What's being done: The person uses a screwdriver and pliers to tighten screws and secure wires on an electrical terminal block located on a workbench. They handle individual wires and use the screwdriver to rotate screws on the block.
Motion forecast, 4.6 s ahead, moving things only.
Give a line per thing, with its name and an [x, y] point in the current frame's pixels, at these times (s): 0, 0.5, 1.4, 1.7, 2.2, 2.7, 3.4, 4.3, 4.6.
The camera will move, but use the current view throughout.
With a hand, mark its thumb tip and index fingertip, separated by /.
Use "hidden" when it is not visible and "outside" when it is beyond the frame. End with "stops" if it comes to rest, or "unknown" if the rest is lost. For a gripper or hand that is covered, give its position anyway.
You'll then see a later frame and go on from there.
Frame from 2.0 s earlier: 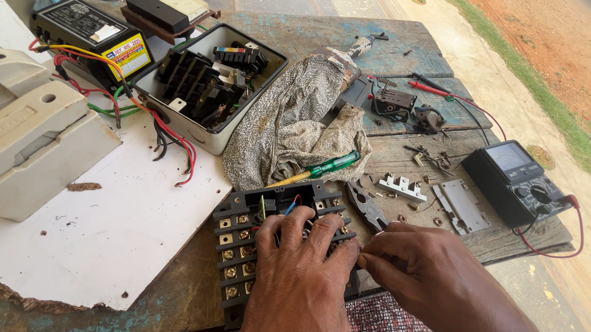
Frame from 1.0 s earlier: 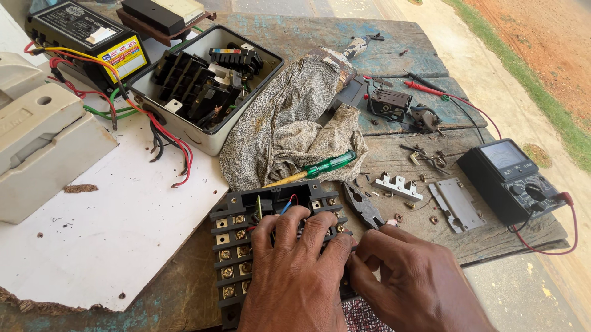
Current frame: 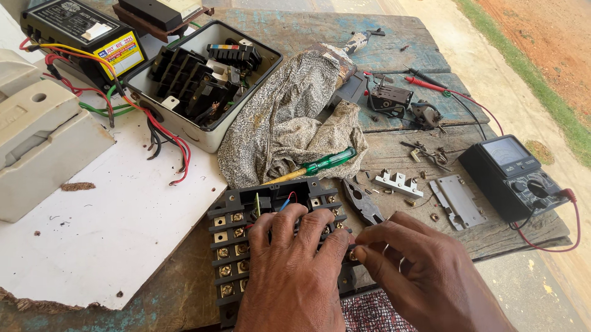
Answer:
green-handled screwdriver: [305, 170] [305, 170] [345, 151] [479, 111] [452, 219] [438, 220] [425, 230] [444, 233] [463, 224]
left hand: [337, 281]/[342, 233] [339, 274]/[339, 231] [285, 231]/[290, 202] [356, 211]/[346, 166] [409, 258]/[403, 245] [390, 254]/[389, 244] [400, 249]/[402, 243] [390, 253]/[402, 243] [377, 258]/[393, 237]
right hand: [364, 255]/[364, 246] [360, 245]/[369, 247] [372, 151]/[378, 138] [533, 82]/[541, 42] [458, 232]/[426, 181] [448, 242]/[422, 211] [430, 258]/[401, 216] [458, 272]/[474, 170] [444, 225]/[524, 119]

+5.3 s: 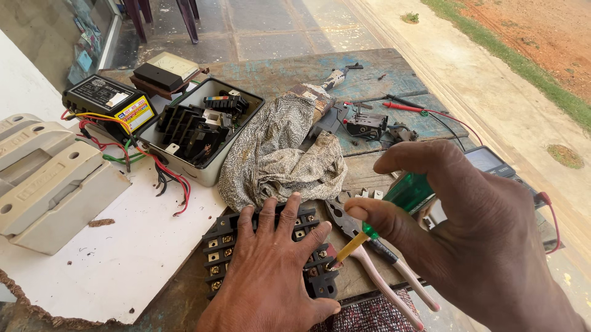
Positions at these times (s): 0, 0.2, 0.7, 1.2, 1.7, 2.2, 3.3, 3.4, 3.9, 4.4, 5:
green-handled screwdriver: [371, 230] [368, 240] [377, 228] [373, 227] [361, 242] [363, 231] [361, 231] [360, 231] [362, 232] [353, 240] [339, 249]
left hand: [334, 311]/[326, 226] [345, 309]/[335, 220] [313, 264]/[336, 249] [336, 311]/[338, 244] [347, 289]/[344, 250] [368, 259]/[355, 246] [366, 251]/[370, 237] [365, 253]/[370, 236] [364, 247]/[356, 222] [348, 286]/[350, 227] [325, 310]/[309, 216]
right hand: [377, 226]/[392, 169] [352, 228]/[347, 159] [382, 233]/[371, 178] [385, 218]/[390, 163] [369, 253]/[360, 180] [377, 234]/[379, 176] [385, 238]/[393, 185] [389, 242]/[387, 183] [351, 211]/[350, 157] [358, 246]/[340, 197] [358, 182]/[391, 224]

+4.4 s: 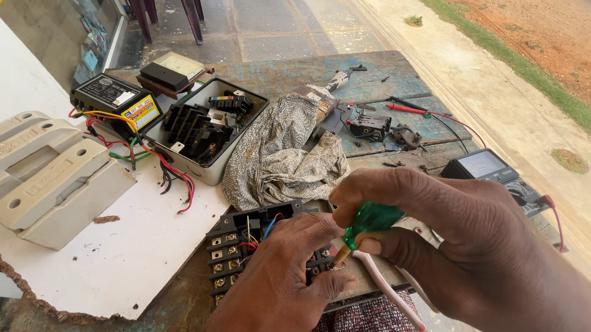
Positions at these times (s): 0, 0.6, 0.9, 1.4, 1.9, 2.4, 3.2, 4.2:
green-handled screwdriver: [354, 237] [340, 246] [338, 241] [340, 232] [344, 244] [349, 247] [355, 237] [366, 278]
black terminal block: [272, 265] [272, 265] [272, 265] [272, 265] [272, 265] [272, 265] [272, 265] [297, 238]
small brass screw: [334, 266] [329, 265] [313, 270] [317, 262] [319, 263] [319, 261] [335, 265] hidden
left hand: [348, 284]/[350, 226] [326, 308]/[310, 215] [329, 309]/[312, 211] [327, 310]/[311, 213] [325, 310]/[311, 215] [324, 312]/[312, 215] [324, 311]/[314, 214] [333, 233]/[247, 169]
right hand: [358, 243]/[341, 196] [359, 180]/[391, 222] [355, 120]/[356, 197] [368, 152]/[371, 205] [380, 156]/[381, 214] [404, 176]/[406, 237] [367, 159]/[367, 204] [333, 287]/[345, 220]

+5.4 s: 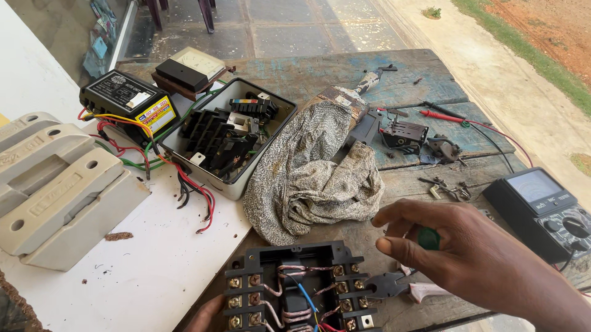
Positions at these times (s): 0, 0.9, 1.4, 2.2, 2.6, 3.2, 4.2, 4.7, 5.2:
green-handled screwdriver: [430, 240] [481, 279] [488, 290] [393, 251] [377, 240] [371, 232] [383, 239] stops
black terminal block: [297, 300] [321, 266] stops
pink-handled pliers: [411, 284] [424, 273] stops
small brass screw: hidden hidden hidden hidden hidden [456, 252] [452, 263] [473, 262] [443, 261]
left hand: [272, 308]/[247, 281] [308, 293]/[300, 270] [319, 285]/[321, 266] [419, 287]/[431, 276] [403, 257]/[394, 259] [414, 267]/[407, 251] [445, 262]/[441, 257] [416, 251]/[415, 253] [414, 244]/[413, 251]
right hand: [376, 240]/[381, 232] [399, 275]/[400, 243] [398, 262]/[406, 241] [491, 209]/[482, 195] [474, 211]/[473, 202] [468, 253]/[468, 254] [472, 259]/[466, 264] [490, 261]/[483, 238] [464, 260]/[443, 247]

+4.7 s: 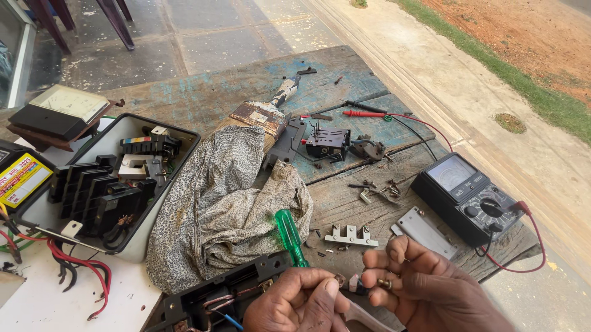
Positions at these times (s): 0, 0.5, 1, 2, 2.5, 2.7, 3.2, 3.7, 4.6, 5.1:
small brass screw: [384, 283] [364, 280] [347, 289] hidden hidden outside outside outside outside hidden
left hand: [333, 278]/[335, 279] [324, 276]/[327, 281] [333, 286]/[334, 284] outside/[383, 331] outside outside outside outside outside outside/[305, 327]
right hand: [399, 279]/[391, 254] [382, 276]/[363, 264] [365, 281]/[355, 286] [407, 310]/[398, 307] outside outside [322, 329]/outside outside [321, 321]/outside [293, 263]/[309, 260]

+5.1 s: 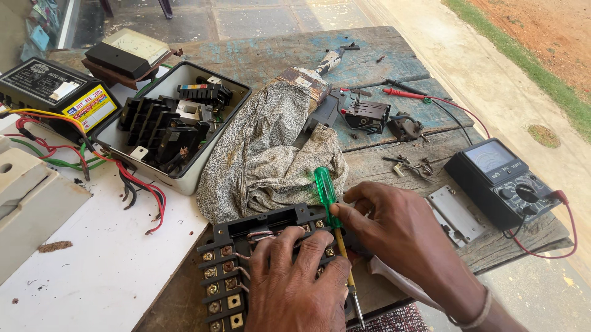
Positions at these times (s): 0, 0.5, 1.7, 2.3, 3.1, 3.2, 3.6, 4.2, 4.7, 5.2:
green-handled screwdriver: [335, 227] [409, 193] [425, 262] [420, 240] [404, 246] [411, 248] [414, 244] [425, 248] [407, 245] [419, 244]
left hand: [342, 291]/[342, 268] [336, 292]/[350, 271] [329, 294]/[357, 270] [403, 288]/[387, 255] [395, 267]/[394, 251] [401, 271]/[405, 245] [408, 272]/[409, 254] [399, 275]/[393, 262] [394, 270]/[395, 252] [404, 279]/[412, 244]
right hand: [338, 210]/[349, 213] [413, 170]/[429, 124] [393, 259]/[497, 148] [397, 248]/[454, 132] [425, 289]/[393, 231] [433, 287]/[390, 231] [455, 285]/[412, 225] [402, 262]/[411, 208] [434, 283]/[442, 179] [427, 280]/[460, 169]

